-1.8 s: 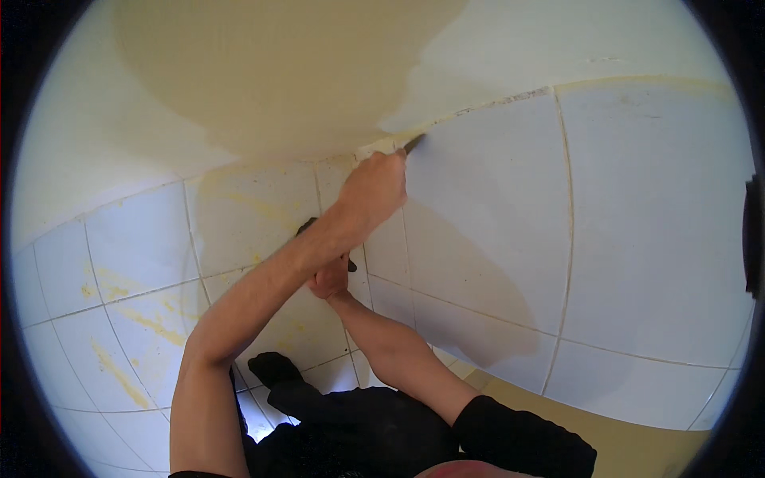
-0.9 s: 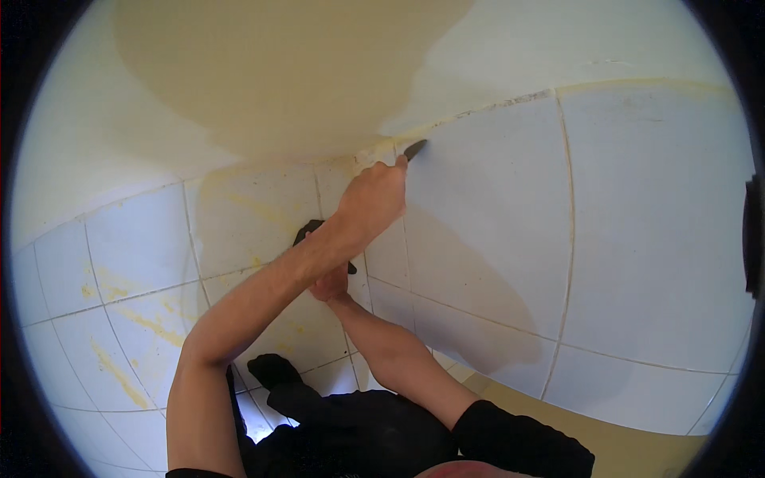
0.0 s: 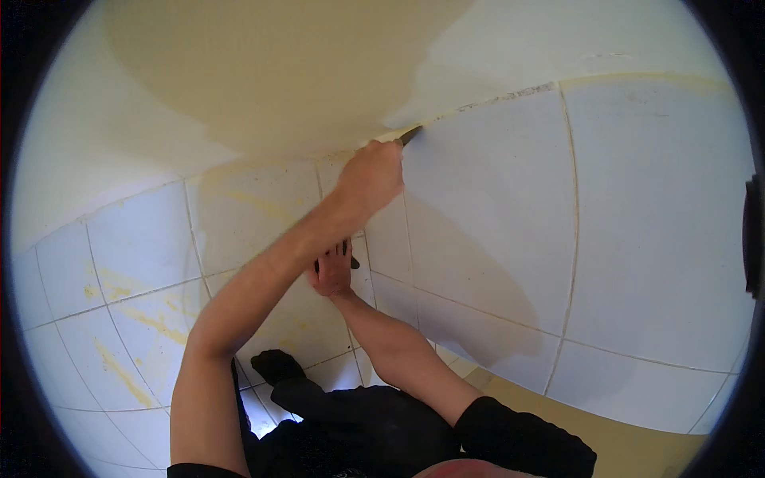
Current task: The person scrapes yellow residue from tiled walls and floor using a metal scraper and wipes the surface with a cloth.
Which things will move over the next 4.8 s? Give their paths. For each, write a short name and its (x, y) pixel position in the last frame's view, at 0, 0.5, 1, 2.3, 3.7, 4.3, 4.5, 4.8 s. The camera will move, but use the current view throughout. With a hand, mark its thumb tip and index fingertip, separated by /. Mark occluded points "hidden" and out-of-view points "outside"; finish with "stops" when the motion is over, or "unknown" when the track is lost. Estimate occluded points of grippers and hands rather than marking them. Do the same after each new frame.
metal scraper: (408, 136) (409, 142) (409, 155) (391, 145) (384, 141) (388, 156) stops
left hand: (393, 165)/(396, 162) (394, 166)/(393, 163) (390, 174)/(390, 173) (386, 169)/(385, 162) (383, 166)/(380, 166) (383, 179)/(379, 178) (382, 176)/(375, 175) (379, 173)/(375, 170)

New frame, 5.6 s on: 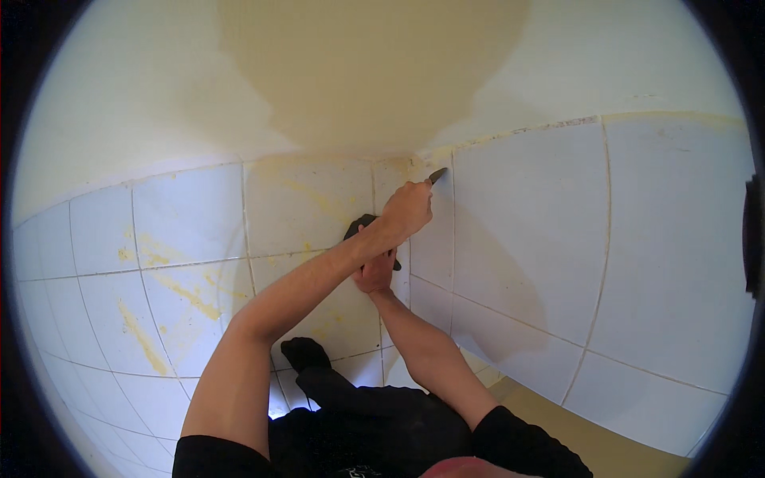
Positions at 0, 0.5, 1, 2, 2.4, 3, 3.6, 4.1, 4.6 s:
metal scraper: (435, 177) (429, 172) (428, 169) (424, 204) (331, 222) (386, 235) (368, 226) (377, 229) (382, 226)
left hand: (429, 198)/(426, 190) (425, 193)/(422, 188) (424, 188)/(419, 188) (413, 210)/(409, 210) (333, 231)/(332, 221) (398, 249)/(376, 248) (364, 238)/(344, 241) (360, 238)/(354, 243) (364, 241)/(357, 236)
right hand: (353, 256)/(364, 229) (353, 256)/(363, 232) (354, 256)/(363, 234) (357, 253)/(366, 231) (359, 249)/(366, 222) (362, 247)/(372, 224) (367, 252)/(374, 228) (368, 242)/(376, 222) (358, 253)/(361, 232)

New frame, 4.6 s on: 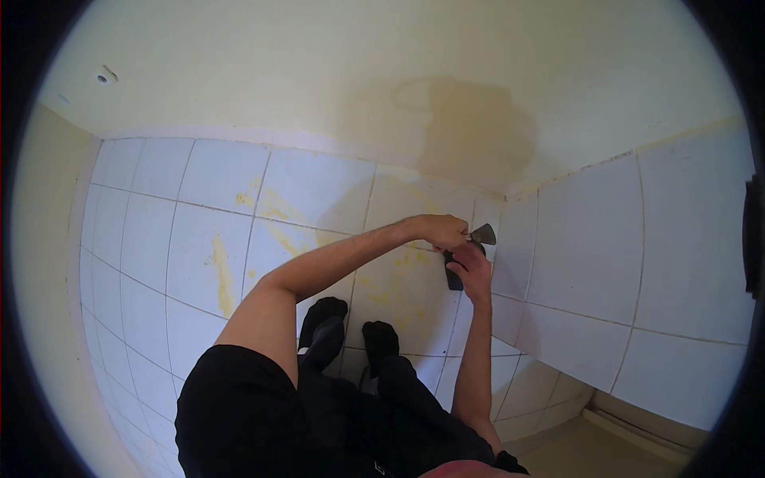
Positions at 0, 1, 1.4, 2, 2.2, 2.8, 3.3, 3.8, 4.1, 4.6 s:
metal scraper: (478, 235) (476, 247) (480, 244) (479, 247) (473, 231) (494, 231) (519, 209) (522, 207) (524, 211) (516, 205)
left hand: (463, 244)/(456, 242) (461, 256)/(461, 249) (458, 251)/(455, 253) (457, 254)/(456, 255) (457, 242)/(451, 245) (483, 238)/(481, 243) (513, 217)/(504, 221) (514, 223)/(508, 224) stops
right hand: (453, 258)/(459, 242) (473, 246)/(462, 244) (472, 244)/(459, 239) (468, 246)/(458, 237) (472, 246)/(461, 238) (489, 245)/(478, 235) (465, 264)/(452, 270) (460, 264)/(449, 271) (459, 265)/(449, 272) (458, 277)/(448, 281)

